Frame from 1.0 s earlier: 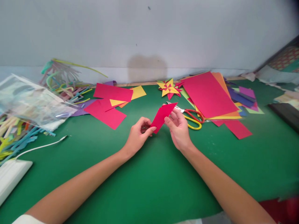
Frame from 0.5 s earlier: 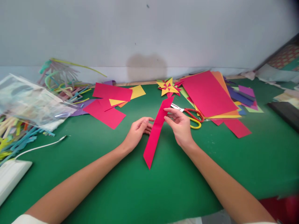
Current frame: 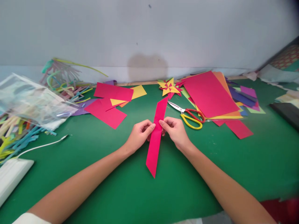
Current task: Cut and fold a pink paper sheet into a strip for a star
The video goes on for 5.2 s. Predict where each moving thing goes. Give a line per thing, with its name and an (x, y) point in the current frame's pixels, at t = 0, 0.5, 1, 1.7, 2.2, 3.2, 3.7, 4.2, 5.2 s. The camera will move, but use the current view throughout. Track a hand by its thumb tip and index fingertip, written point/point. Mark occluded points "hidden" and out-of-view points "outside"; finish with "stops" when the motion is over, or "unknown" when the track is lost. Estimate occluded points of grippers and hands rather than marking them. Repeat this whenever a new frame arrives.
folded pink paper strip: (157, 133) (156, 136) (154, 122) (157, 127) (155, 119) (156, 124) (156, 126) (152, 121) (155, 124)
left hand: (157, 125)/(154, 132) (156, 124)/(150, 130) (147, 116)/(148, 114) (152, 127)/(155, 129) (139, 117)/(141, 119) (152, 124)/(152, 127) (150, 125)/(151, 129) (141, 121)/(143, 125) (143, 123)/(143, 128)
right hand: (158, 120)/(161, 128) (155, 124)/(156, 128) (163, 124)/(161, 127) (161, 127)/(157, 129) (172, 118)/(167, 120) (161, 124)/(159, 125) (166, 121)/(162, 123) (182, 110)/(178, 108) (171, 118)/(166, 114)

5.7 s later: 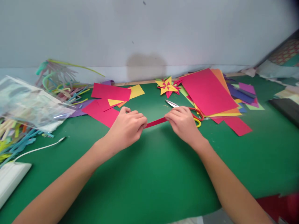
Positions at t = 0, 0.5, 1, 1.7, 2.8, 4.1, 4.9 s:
folded pink paper strip: (154, 123) (151, 113) (157, 130) (155, 126) (159, 124) (160, 114) (156, 135)
left hand: (142, 123)/(143, 129) (148, 114)/(147, 117) (153, 127)/(162, 123) (156, 123)/(151, 125) (152, 122)/(151, 121) (158, 127)/(158, 126) (151, 120)/(151, 118)
right hand: (168, 118)/(165, 120) (170, 109)/(164, 111) (162, 116)/(162, 120) (155, 122)/(155, 123) (158, 121)/(158, 120) (159, 117)/(159, 119) (154, 124)/(155, 128)

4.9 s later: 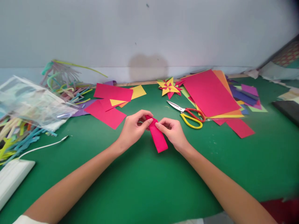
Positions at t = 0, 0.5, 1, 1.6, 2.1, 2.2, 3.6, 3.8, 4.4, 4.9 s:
right hand: (155, 124)/(156, 128) (155, 124)/(156, 126) (156, 124)/(156, 122) (156, 124)/(156, 120) (156, 124)/(156, 120) (157, 124)/(156, 120) (156, 123)/(156, 121) (156, 123)/(156, 121) (156, 124)/(157, 122) (155, 125)/(157, 125)

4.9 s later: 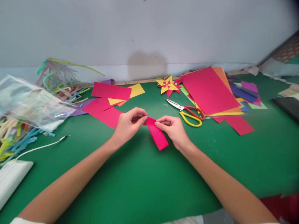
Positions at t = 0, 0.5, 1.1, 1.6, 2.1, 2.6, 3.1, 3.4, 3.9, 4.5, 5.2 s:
folded pink paper strip: (157, 134) (157, 134) (155, 135) (154, 136) (153, 137) (163, 120) (164, 120) (165, 117) (166, 116) (165, 117) (163, 118)
left hand: (147, 118)/(147, 117) (147, 117)/(147, 111) (151, 123)/(152, 114) (151, 124)/(151, 114) (152, 124)/(151, 111) (160, 132)/(162, 126) (161, 136)/(161, 130) (157, 130)/(159, 128) (159, 133)/(161, 127) (158, 134)/(160, 131) (159, 131)/(156, 132)
right hand: (154, 124)/(156, 123) (154, 124)/(156, 123) (152, 125)/(154, 125) (151, 127)/(152, 127) (152, 127)/(152, 131) (165, 113)/(166, 115) (166, 112)/(168, 114) (169, 111)/(171, 113) (170, 110)/(172, 112) (169, 111)/(170, 113) (168, 112)/(170, 114)

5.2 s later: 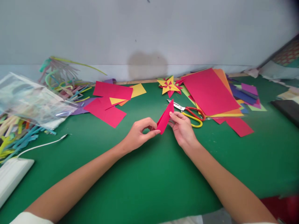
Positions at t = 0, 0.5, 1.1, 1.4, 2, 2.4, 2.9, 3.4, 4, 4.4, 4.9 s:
folded pink paper strip: (165, 118) (160, 120) (162, 118) (162, 118) (163, 117) (161, 120) (156, 125) (154, 130) (150, 137) (150, 141) (155, 142)
left hand: (160, 131)/(157, 132) (165, 129)/(160, 126) (164, 129)/(161, 129) (164, 128)/(159, 130) (163, 128)/(161, 132) (162, 126)/(161, 125) (159, 125)/(158, 126) (157, 122)/(154, 127) (151, 118)/(148, 124) stops
right hand: (169, 112)/(172, 115) (164, 115)/(164, 116) (166, 113)/(166, 116) (166, 113)/(166, 116) (168, 112)/(169, 114) (166, 113)/(166, 116) (160, 119)/(160, 121) (156, 122)/(157, 125) (151, 128)/(154, 131) (152, 128)/(153, 133) (153, 127)/(155, 135)

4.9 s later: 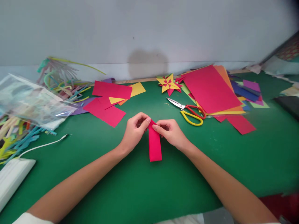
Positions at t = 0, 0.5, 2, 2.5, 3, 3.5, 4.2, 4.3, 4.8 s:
folded pink paper strip: (155, 141) (153, 140) (153, 135) (154, 141) (168, 122) (167, 122) (159, 131) (163, 126) (155, 137)
left hand: (152, 119)/(149, 124) (152, 119)/(150, 124) (155, 124)/(152, 130) (159, 128)/(157, 133) (156, 125)/(154, 126) (158, 128)/(152, 127) (161, 128)/(155, 133) (160, 127)/(156, 131) (161, 130)/(157, 136)
right hand: (152, 126)/(155, 134) (152, 126)/(154, 135) (155, 122)/(160, 131) (156, 123)/(166, 134) (176, 108)/(179, 121) (177, 108)/(180, 122) (165, 119)/(170, 131) (168, 116)/(174, 129) (157, 123)/(164, 134)

